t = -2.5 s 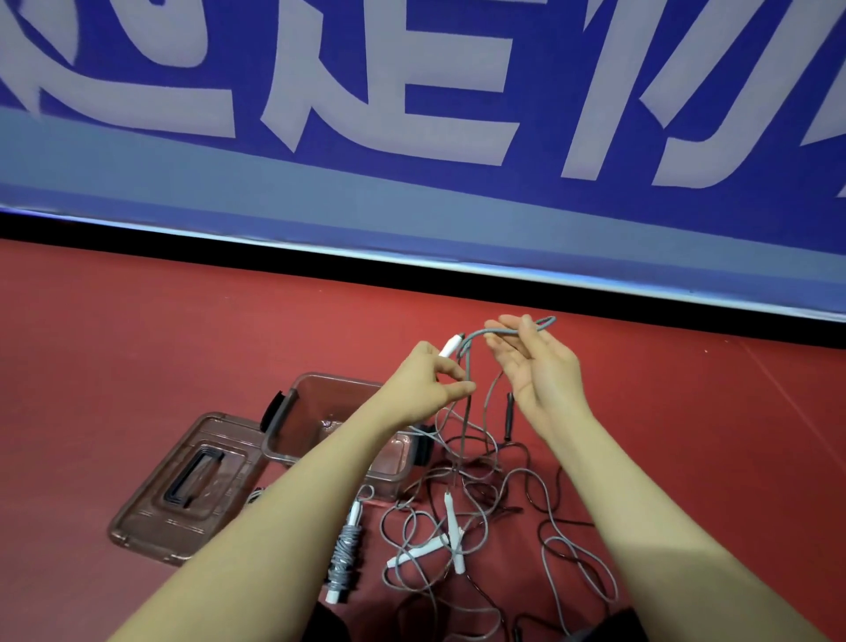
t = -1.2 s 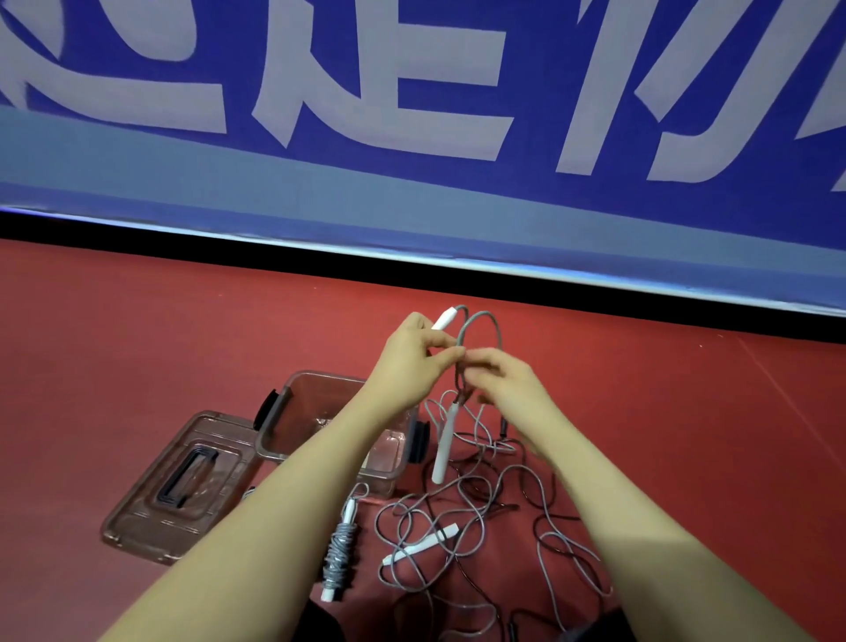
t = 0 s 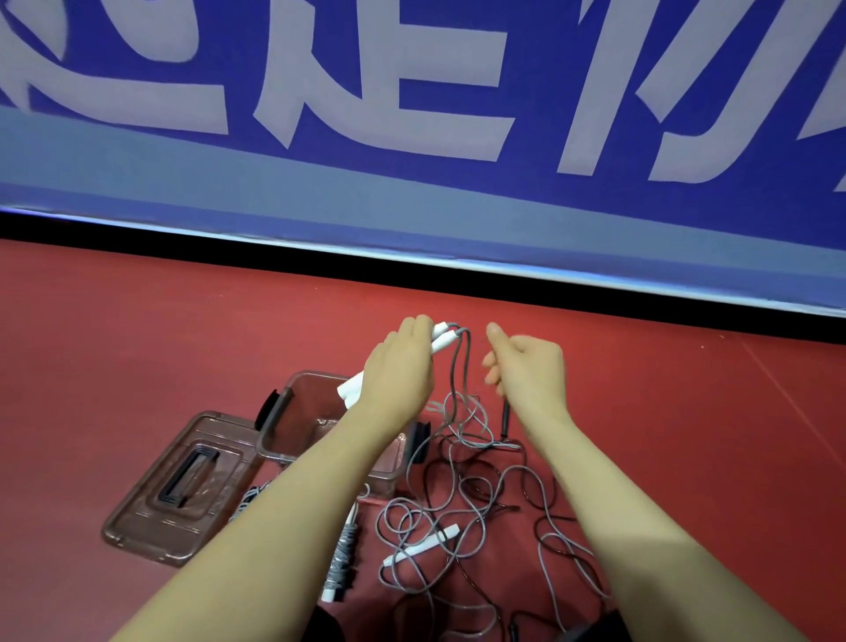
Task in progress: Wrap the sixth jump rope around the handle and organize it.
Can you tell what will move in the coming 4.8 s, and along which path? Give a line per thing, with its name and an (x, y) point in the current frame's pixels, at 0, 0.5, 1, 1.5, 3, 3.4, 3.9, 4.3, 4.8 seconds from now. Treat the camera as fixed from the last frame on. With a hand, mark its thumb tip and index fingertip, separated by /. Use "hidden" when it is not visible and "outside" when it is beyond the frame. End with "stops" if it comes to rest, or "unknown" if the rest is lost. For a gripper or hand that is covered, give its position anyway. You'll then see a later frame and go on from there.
grey jump rope with white handles: (423, 351) (430, 349) (439, 344) (408, 324) (449, 372) (449, 376) (423, 377) (429, 370) (428, 371)
left hand: (414, 340)/(421, 339) (432, 345)/(431, 339) (452, 331)/(430, 340) (466, 282)/(425, 303) (429, 402)/(428, 345) (441, 368)/(433, 354) (407, 373)/(399, 363) (422, 362)/(424, 348) (421, 366)/(419, 349)
right hand: (491, 325)/(485, 363) (477, 339)/(471, 339) (482, 316)/(478, 330) (435, 364)/(433, 394) (500, 329)/(498, 377) (490, 325)/(490, 373) (499, 364)/(476, 350) (492, 353)/(472, 346) (490, 360)/(466, 339)

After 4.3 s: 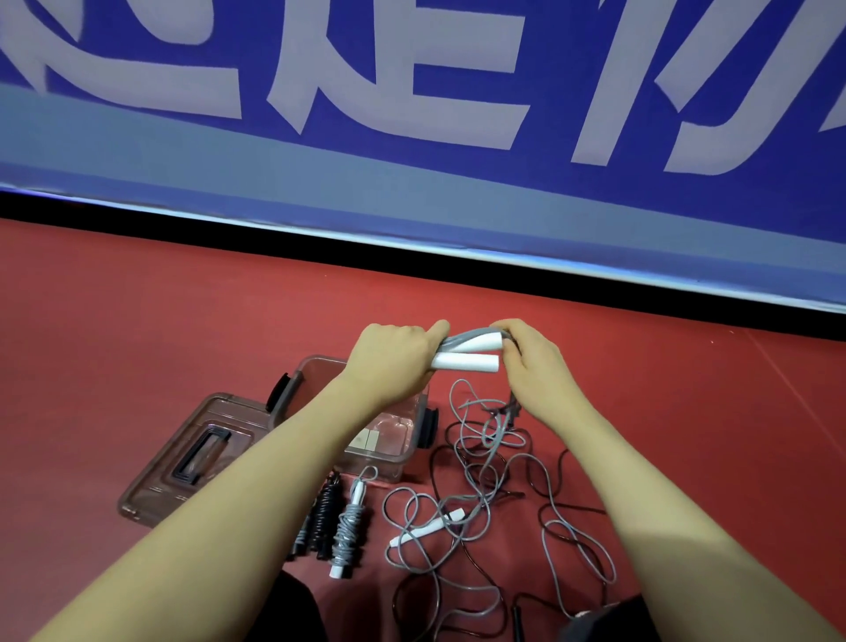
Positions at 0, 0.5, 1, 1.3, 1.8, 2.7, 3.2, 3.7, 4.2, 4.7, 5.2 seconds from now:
grey jump rope with white handles: (442, 353) (441, 355) (444, 336) (424, 341) (434, 370) (450, 321) (423, 337) (442, 374) (452, 383) (445, 317) (424, 330)
left hand: (435, 345)/(437, 331) (433, 349)/(432, 333) (433, 333)/(423, 324) (409, 337)/(400, 336) (424, 356)/(423, 354) (441, 328)/(433, 321) (398, 346)/(398, 336) (420, 358)/(431, 351) (443, 367)/(442, 372) (443, 324)/(431, 310) (399, 346)/(394, 317)
right hand: (505, 338)/(484, 331) (502, 345)/(478, 325) (482, 342)/(479, 375) (484, 370)/(470, 376) (475, 336)/(500, 353) (481, 343)/(483, 332) (474, 387)/(475, 378) (489, 352)/(480, 347) (498, 355)/(475, 351) (473, 343)/(468, 350) (452, 346)/(450, 376)

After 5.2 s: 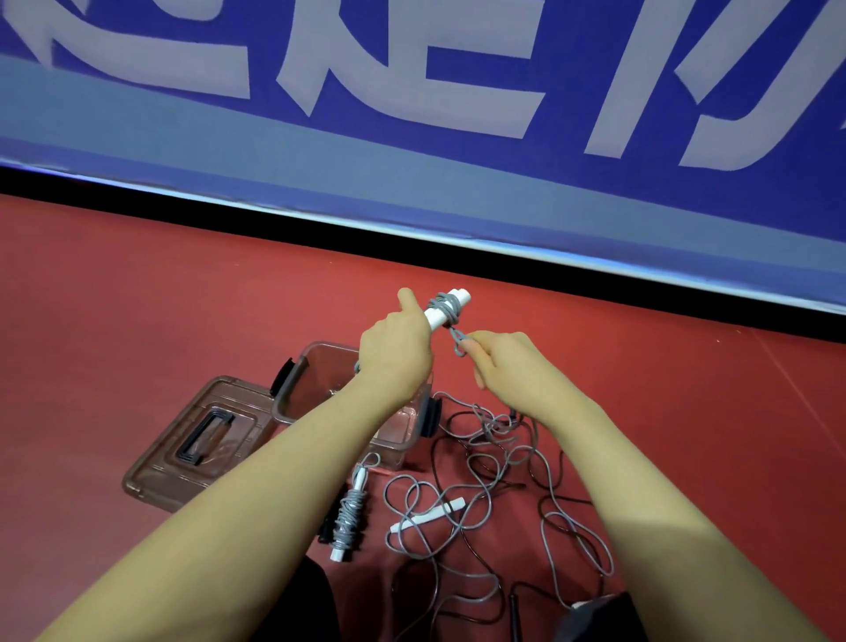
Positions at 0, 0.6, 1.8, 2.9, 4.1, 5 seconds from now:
grey jump rope with white handles: (434, 318) (454, 365) (452, 301) (471, 372) (430, 308) (468, 394)
left hand: (407, 333)/(403, 304) (428, 349)/(439, 335) (436, 307)/(430, 280) (434, 358)/(428, 360) (410, 322)/(396, 310) (429, 403)/(432, 379)
right hand: (461, 334)/(459, 365) (467, 309)/(472, 319) (471, 320)/(468, 359) (491, 337)/(490, 345) (464, 342)/(461, 352) (479, 335)/(518, 349)

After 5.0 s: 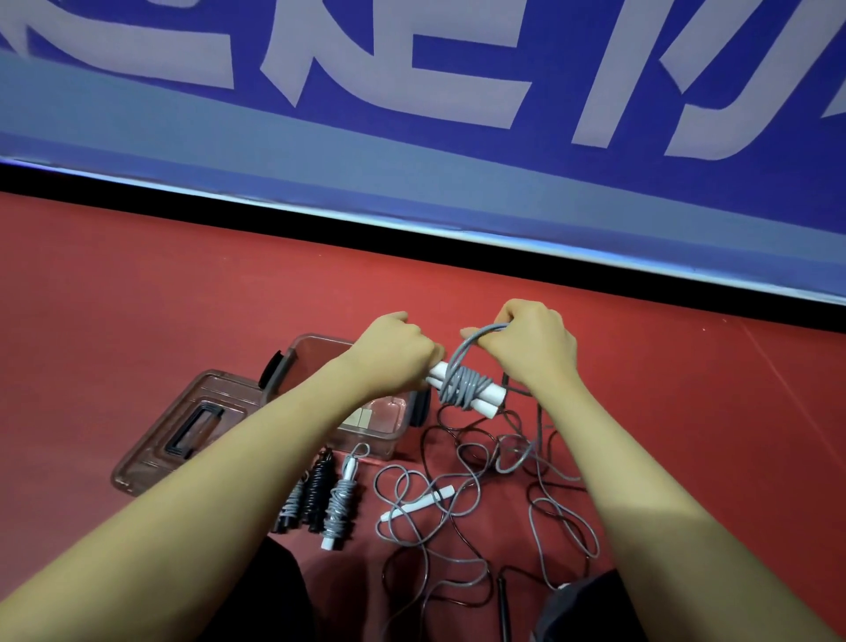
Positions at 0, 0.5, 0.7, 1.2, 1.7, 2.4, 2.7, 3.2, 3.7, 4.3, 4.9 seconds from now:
grey jump rope with white handles: (452, 381) (446, 286) (435, 274) (427, 312) (441, 348) (460, 375) (446, 284) (414, 301) (445, 365) (453, 385) (442, 271)
left hand: (414, 391)/(416, 367) (466, 308)/(433, 279) (439, 300)/(414, 276) (404, 317)/(393, 298) (414, 337)/(404, 321) (464, 358)/(436, 347) (455, 306)/(431, 289) (396, 318)/(381, 312) (417, 337)/(413, 330) (446, 352)/(425, 358) (431, 296)/(417, 306)
right hand: (462, 323)/(500, 336) (470, 313)/(481, 336) (454, 321)/(476, 339) (451, 350)/(456, 355) (460, 316)/(455, 319) (467, 320)/(509, 343) (459, 315)/(479, 326) (445, 348)/(446, 353) (467, 333)/(460, 336) (468, 333)/(503, 352) (458, 347)/(463, 347)

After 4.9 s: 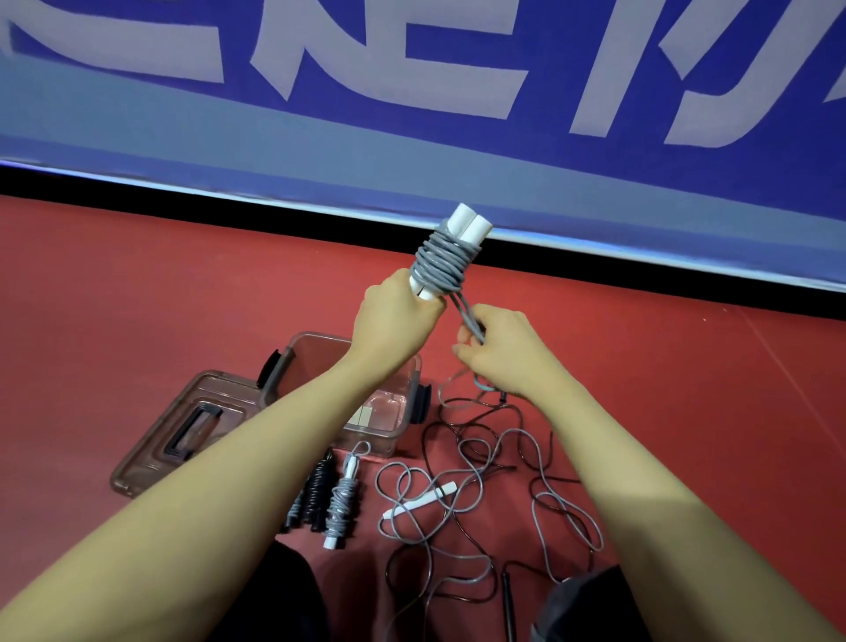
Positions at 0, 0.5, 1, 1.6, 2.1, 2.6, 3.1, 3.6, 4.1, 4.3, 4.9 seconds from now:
grey jump rope with white handles: (440, 266) (419, 296) (451, 361) (452, 382) (458, 350) (450, 282) (425, 275) (433, 333) (460, 368) (452, 388) (461, 284)
left hand: (430, 292)/(416, 302) (392, 308)/(378, 306) (415, 335)/(414, 329) (407, 372)/(407, 364) (454, 335)/(433, 346) (437, 306)/(430, 319) (407, 299)/(403, 311) (388, 325)/(393, 318) (410, 375)/(414, 354) (409, 364)/(413, 362) (443, 303)/(436, 275)
right hand: (458, 344)/(463, 344) (423, 380)/(432, 371) (478, 327)/(457, 325) (478, 324)/(476, 323) (486, 326)/(492, 332) (474, 306)/(476, 299) (453, 319)/(463, 344) (454, 334)/(449, 330) (480, 327)/(469, 328) (474, 330)/(504, 345) (472, 305)/(486, 299)

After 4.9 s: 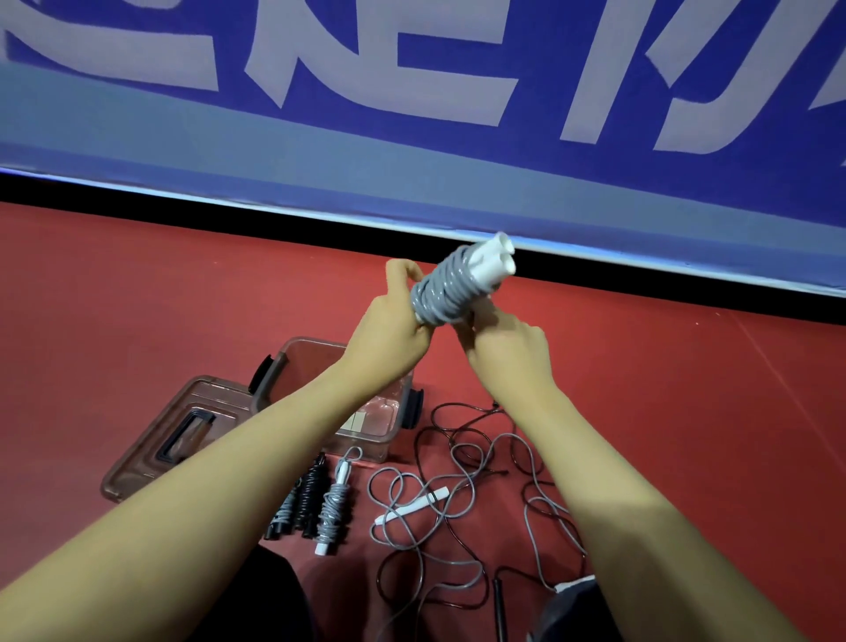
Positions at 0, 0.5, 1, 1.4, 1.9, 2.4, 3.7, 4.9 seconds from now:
grey jump rope with white handles: (447, 290) (424, 308) (428, 349) (440, 366) (433, 363) (452, 328) (445, 300) (451, 292)
left hand: (429, 308)/(421, 281) (379, 329)/(370, 293) (392, 321)/(403, 295) (421, 323)/(429, 294) (398, 330)/(413, 310) (424, 314)/(419, 267) (450, 332)/(431, 291) (453, 332)/(439, 260)
right hand: (457, 310)/(472, 304) (416, 358)/(435, 365) (425, 322)/(432, 320) (432, 324)/(447, 337) (426, 324)/(441, 336) (461, 295)/(474, 307) (463, 284)/(454, 288) (463, 289)/(475, 290)

